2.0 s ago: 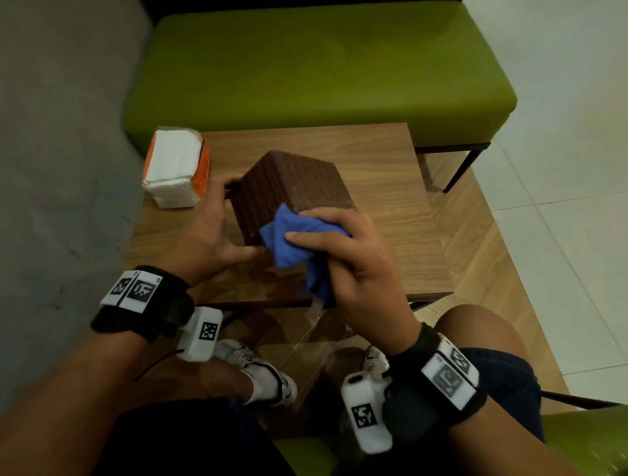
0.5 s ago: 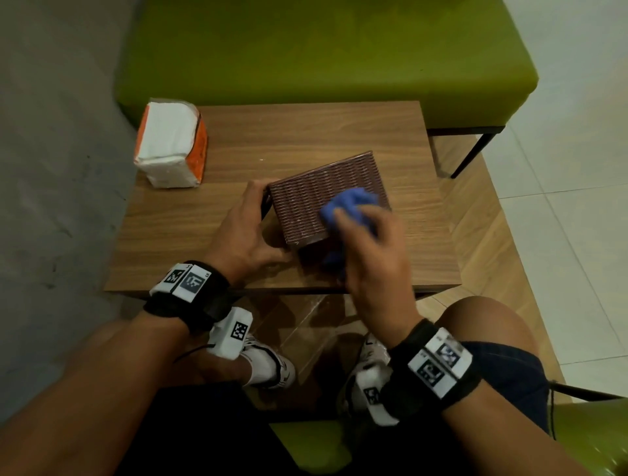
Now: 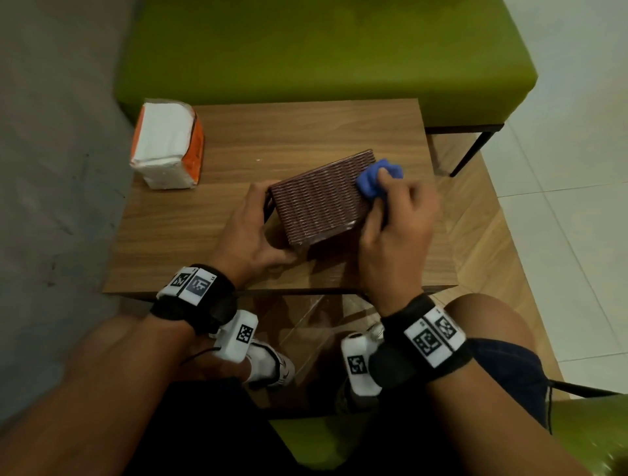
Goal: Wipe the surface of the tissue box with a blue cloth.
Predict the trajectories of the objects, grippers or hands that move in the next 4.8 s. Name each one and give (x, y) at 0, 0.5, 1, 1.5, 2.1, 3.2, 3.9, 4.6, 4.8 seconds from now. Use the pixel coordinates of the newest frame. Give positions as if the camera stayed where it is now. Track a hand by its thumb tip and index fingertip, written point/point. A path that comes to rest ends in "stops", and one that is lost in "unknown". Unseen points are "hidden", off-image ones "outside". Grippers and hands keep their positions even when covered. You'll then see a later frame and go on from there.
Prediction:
brown woven tissue box: (324, 198) (338, 196) (319, 201) (331, 202) (342, 195) (344, 187) (331, 201) (330, 195) (321, 190)
blue cloth: (378, 179) (311, 190) (332, 164) (391, 160) (330, 218) (290, 214) (360, 180) (388, 204) (382, 197)
left hand: (302, 253)/(284, 185) (307, 255)/(290, 185) (304, 252)/(288, 187) (308, 252)/(290, 186) (314, 249)/(296, 186) (308, 243)/(288, 187) (310, 253)/(291, 189) (316, 253)/(282, 177) (319, 244)/(283, 179)
right hand: (382, 203)/(381, 180) (323, 218)/(312, 195) (346, 190)/(330, 170) (397, 176)/(386, 154) (354, 233)/(350, 206) (304, 232)/(293, 209) (366, 201)/(363, 176) (406, 200)/(401, 175) (400, 192)/(395, 166)

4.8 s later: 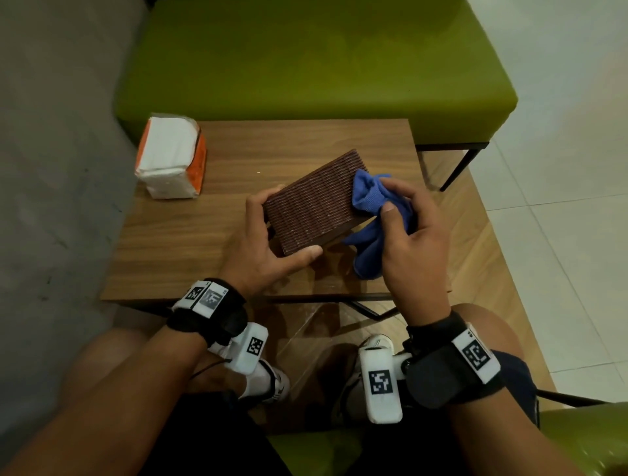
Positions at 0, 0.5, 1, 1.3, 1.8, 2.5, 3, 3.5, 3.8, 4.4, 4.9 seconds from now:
brown woven tissue box: (317, 204) (317, 185) (319, 193) (323, 199) (334, 206) (352, 186) (306, 216) (308, 218) (331, 211) (355, 194) (336, 192)
blue cloth: (375, 211) (329, 210) (402, 217) (382, 215) (317, 244) (312, 206) (313, 186) (323, 186) (351, 186) (306, 199) (309, 223)
left hand: (315, 256)/(280, 194) (301, 257)/(288, 176) (308, 248)/(280, 180) (309, 252)/(289, 182) (319, 253)/(298, 187) (312, 246)/(301, 188) (317, 245)/(302, 187) (316, 252)/(300, 193) (321, 255)/(310, 191) (318, 246)/(311, 201) (314, 250)/(293, 192)
right hand: (392, 207)/(387, 182) (346, 231)/(335, 205) (414, 226)/(419, 199) (387, 223)/(394, 199) (332, 264)/(326, 240) (325, 222)/(317, 202) (336, 196)/(325, 179) (334, 196)/(326, 184) (360, 199)/(352, 183) (319, 211)/(309, 196) (327, 235)/(313, 217)

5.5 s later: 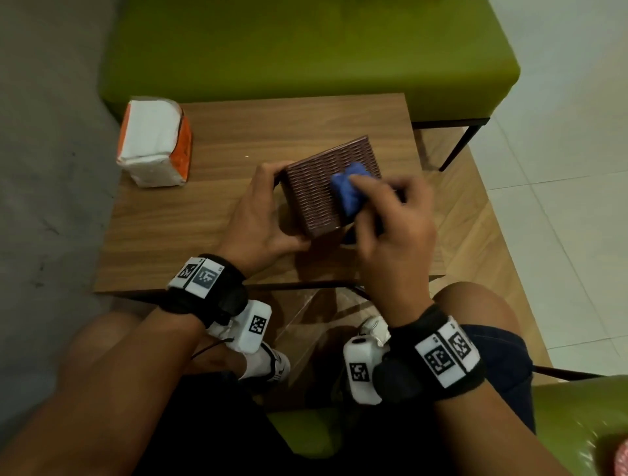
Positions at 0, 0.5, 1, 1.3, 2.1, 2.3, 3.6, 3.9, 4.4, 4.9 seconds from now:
brown woven tissue box: (329, 186) (322, 186) (317, 185) (303, 181) (321, 178) (317, 191) (320, 208) (320, 202) (318, 212) (326, 207)
blue cloth: (349, 188) (359, 172) (365, 187) (341, 174) (310, 197) (353, 162) (344, 161) (345, 159) (325, 169) (322, 182)
left hand: (317, 237)/(293, 168) (311, 238)/(287, 168) (316, 238)/(281, 159) (317, 230)/(282, 158) (299, 249)/(275, 191) (302, 249)/(279, 189) (285, 206)/(286, 178) (285, 205)/(289, 176) (292, 210)/(296, 185) (284, 203)/(290, 175)
right hand: (367, 207)/(362, 182) (375, 188)/(366, 169) (386, 189)/(372, 162) (366, 191)/(352, 162) (319, 214)/(313, 195) (371, 178)/(360, 159) (361, 183)/(351, 162) (359, 179)/(348, 156) (342, 184)/(331, 166) (339, 197)/(328, 179)

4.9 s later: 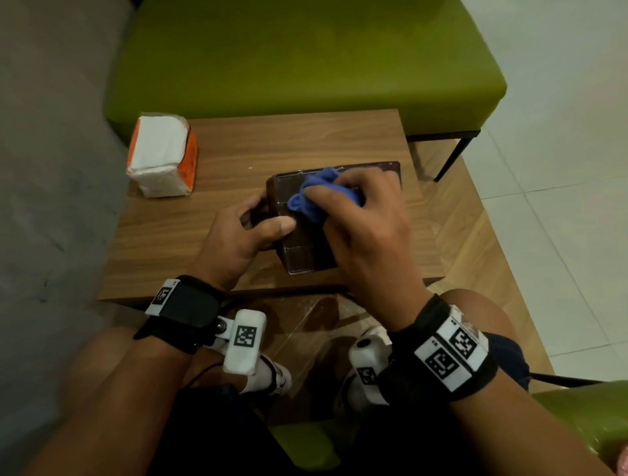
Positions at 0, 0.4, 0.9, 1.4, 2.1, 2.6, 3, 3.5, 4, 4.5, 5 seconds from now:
brown woven tissue box: (324, 218) (325, 204) (330, 199) (328, 204) (323, 203) (315, 197) (313, 199) (320, 203) (329, 209) (336, 214) (316, 227)
blue cloth: (319, 194) (348, 188) (316, 214) (371, 168) (392, 172) (349, 171) (339, 190) (344, 220) (331, 197) (333, 207) (355, 209)
left hand: (283, 215)/(289, 189) (277, 207)/(279, 180) (276, 207)/(284, 186) (273, 206)/(283, 186) (284, 192)/(285, 184) (272, 188)/(270, 178) (272, 186)/(273, 176) (275, 195)/(273, 177) (287, 196)/(282, 173) (288, 199)/(287, 179) (263, 208)/(272, 197)
right hand: (335, 208)/(325, 191) (360, 201)/(354, 186) (329, 226)/(322, 214) (376, 182)/(374, 166) (415, 175)/(403, 144) (367, 186)/(360, 168) (354, 207)/(347, 191) (355, 232)/(350, 213) (347, 210)/(340, 193) (351, 221)/(343, 202) (366, 225)/(360, 204)

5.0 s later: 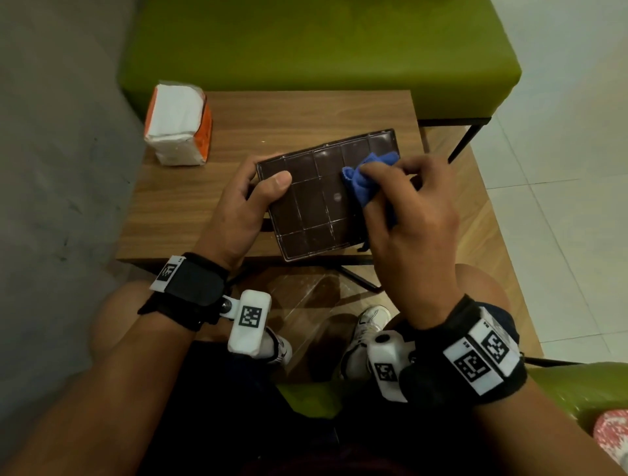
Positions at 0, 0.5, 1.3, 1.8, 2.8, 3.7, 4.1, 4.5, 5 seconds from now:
brown woven tissue box: (329, 193) (315, 195) (304, 189) (313, 198) (319, 161) (332, 170) (335, 171) (352, 181) (354, 170)
blue cloth: (368, 175) (335, 202) (349, 209) (360, 178) (362, 177) (332, 165) (328, 167) (316, 181) (309, 181)
left hand: (281, 171)/(288, 164) (265, 172)/(272, 168) (252, 167)/(262, 163) (259, 173)/(268, 167) (269, 152)/(275, 150) (286, 158)/(290, 153) (287, 156)/(292, 152) (295, 159)/(301, 166) (294, 154)/(304, 170)
right hand: (378, 190)/(373, 171) (347, 214)/(339, 199) (357, 219)/(354, 203) (372, 185)/(367, 173) (375, 199)/(370, 180) (354, 174)/(347, 159) (354, 173)/(349, 163) (337, 184)/(329, 174) (325, 193)/(323, 179)

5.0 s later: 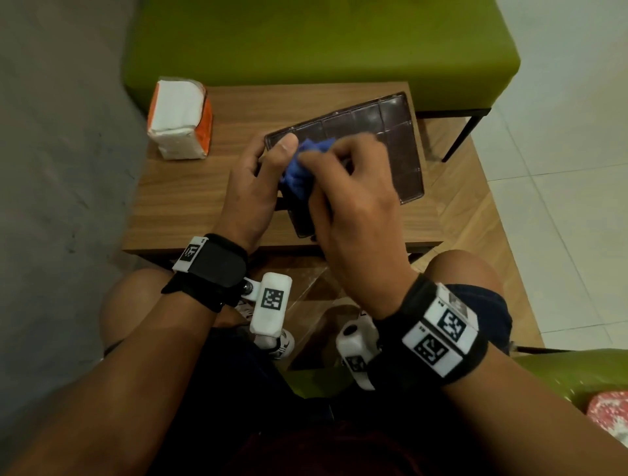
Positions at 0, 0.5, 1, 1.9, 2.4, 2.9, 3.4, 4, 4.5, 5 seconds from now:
brown woven tissue box: (348, 157) (344, 150) (338, 139) (336, 159) (327, 154) (331, 151) (327, 147) (331, 181) (330, 184) (326, 175)
blue cloth: (303, 166) (305, 226) (334, 223) (383, 125) (341, 185) (334, 161) (316, 180) (370, 125) (362, 130) (345, 145)
left hand: (289, 141)/(300, 158) (290, 140)/(295, 154) (282, 130)/(292, 142) (310, 153)/(308, 146) (305, 159)/(299, 149) (307, 159)/(301, 149) (302, 144)/(297, 147) (312, 180)/(301, 160) (311, 181)/(302, 160) (308, 177)/(297, 154)
right hand: (318, 176)/(317, 164) (315, 235)/(313, 215) (345, 224)/(339, 208) (410, 139)/(396, 118) (356, 197)/(351, 181) (350, 176)/(342, 158) (332, 189)/(327, 172) (389, 138)/(381, 116) (383, 143)/(379, 120) (360, 158)/(353, 139)

